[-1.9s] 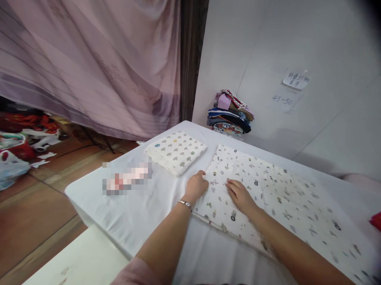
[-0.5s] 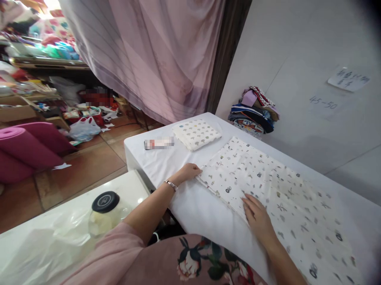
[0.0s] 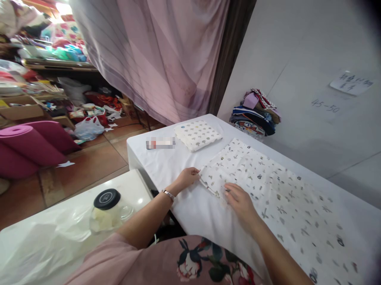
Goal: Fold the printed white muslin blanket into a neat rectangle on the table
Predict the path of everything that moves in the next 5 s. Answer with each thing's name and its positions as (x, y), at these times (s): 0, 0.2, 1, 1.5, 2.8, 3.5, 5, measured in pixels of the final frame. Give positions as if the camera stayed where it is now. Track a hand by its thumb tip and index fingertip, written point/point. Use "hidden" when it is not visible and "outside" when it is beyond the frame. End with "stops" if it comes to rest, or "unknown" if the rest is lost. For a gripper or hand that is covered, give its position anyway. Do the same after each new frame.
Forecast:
printed white muslin blanket: (269, 188) (268, 188) (266, 185) (266, 185) (265, 185) (262, 186) hidden
left hand: (200, 178)/(200, 175) (200, 177)/(201, 175) (196, 177)/(200, 170) stops
right hand: (227, 193)/(223, 188) (205, 180)/(202, 176) (203, 178)/(200, 179) (206, 176)/(205, 176) (205, 176)/(201, 176) (201, 180)/(197, 178) outside

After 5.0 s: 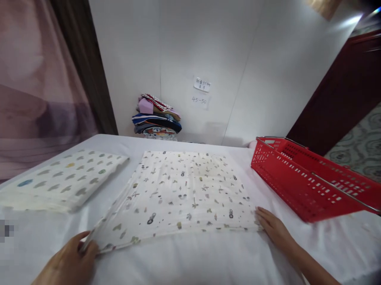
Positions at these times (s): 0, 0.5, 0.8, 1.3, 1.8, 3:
right hand: (259, 217)/(254, 212) (253, 216)/(253, 207) (259, 221)/(257, 211) (225, 206)/(221, 196) (212, 184)/(213, 176) (212, 159)/(215, 156)

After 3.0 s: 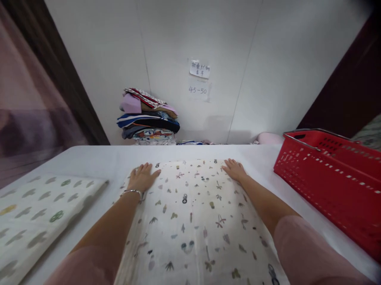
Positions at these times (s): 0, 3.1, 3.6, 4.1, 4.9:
printed white muslin blanket: (195, 215) (191, 216) (194, 221) (199, 228) (203, 218)
right hand: (223, 166)/(224, 161) (318, 283)/(312, 281) (311, 284)/outside outside/(210, 267) outside

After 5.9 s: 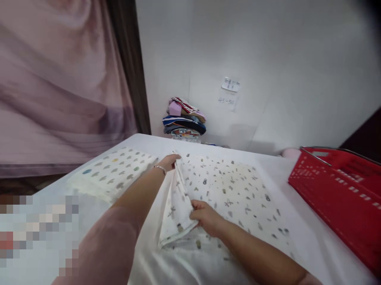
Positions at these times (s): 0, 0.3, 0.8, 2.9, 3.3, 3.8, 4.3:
printed white muslin blanket: (220, 198) (243, 200) (245, 207) (201, 193) (213, 192) (212, 188) (212, 188)
right hand: (193, 222)/(182, 212) (271, 231)/(259, 214) (289, 236)/(281, 230) (248, 183)/(248, 182) (267, 210)/(269, 211) (248, 186)/(252, 179) (255, 210)/(258, 200)

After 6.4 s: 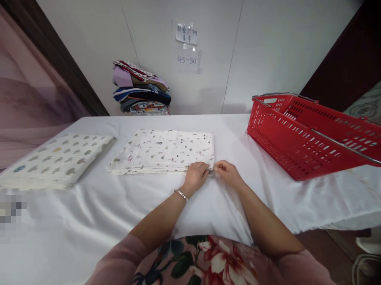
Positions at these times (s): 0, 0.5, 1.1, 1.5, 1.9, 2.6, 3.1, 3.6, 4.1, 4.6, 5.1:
left hand: (208, 171)/(210, 168) (207, 170)/(209, 167) (208, 174)/(210, 172) (208, 176)/(210, 174) (194, 172)/(199, 170) (185, 176)/(192, 172) (175, 171)/(179, 170) (176, 172)/(179, 171) (174, 171)/(178, 171) (174, 174)/(177, 174) (157, 169)/(161, 170)
right hand: (217, 169)/(216, 168) (210, 173)/(215, 176) (212, 173)/(215, 174) (211, 170)/(213, 166) (212, 172)/(214, 164) (213, 174)/(213, 164) (204, 170)/(202, 171) (192, 171)/(193, 177) (192, 173)/(192, 178) (190, 177)/(188, 176) (186, 174)/(185, 178)

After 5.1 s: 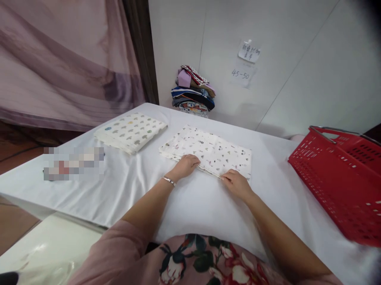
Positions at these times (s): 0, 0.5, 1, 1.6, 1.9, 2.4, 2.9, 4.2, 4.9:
left hand: (199, 163)/(201, 165) (197, 165)/(199, 165) (196, 167)/(199, 166) (199, 164)/(200, 166) (201, 165)/(201, 167) (205, 168)/(204, 171) (205, 170)/(205, 172) (207, 170)/(207, 173) (214, 174)/(212, 177)
right hand: (224, 178)/(221, 180) (212, 170)/(209, 173) (211, 173)/(208, 172) (213, 170)/(209, 171) (213, 170)/(210, 171) (213, 170)/(210, 171) (213, 169)/(210, 170) (224, 177)/(219, 175) (223, 178)/(218, 174)

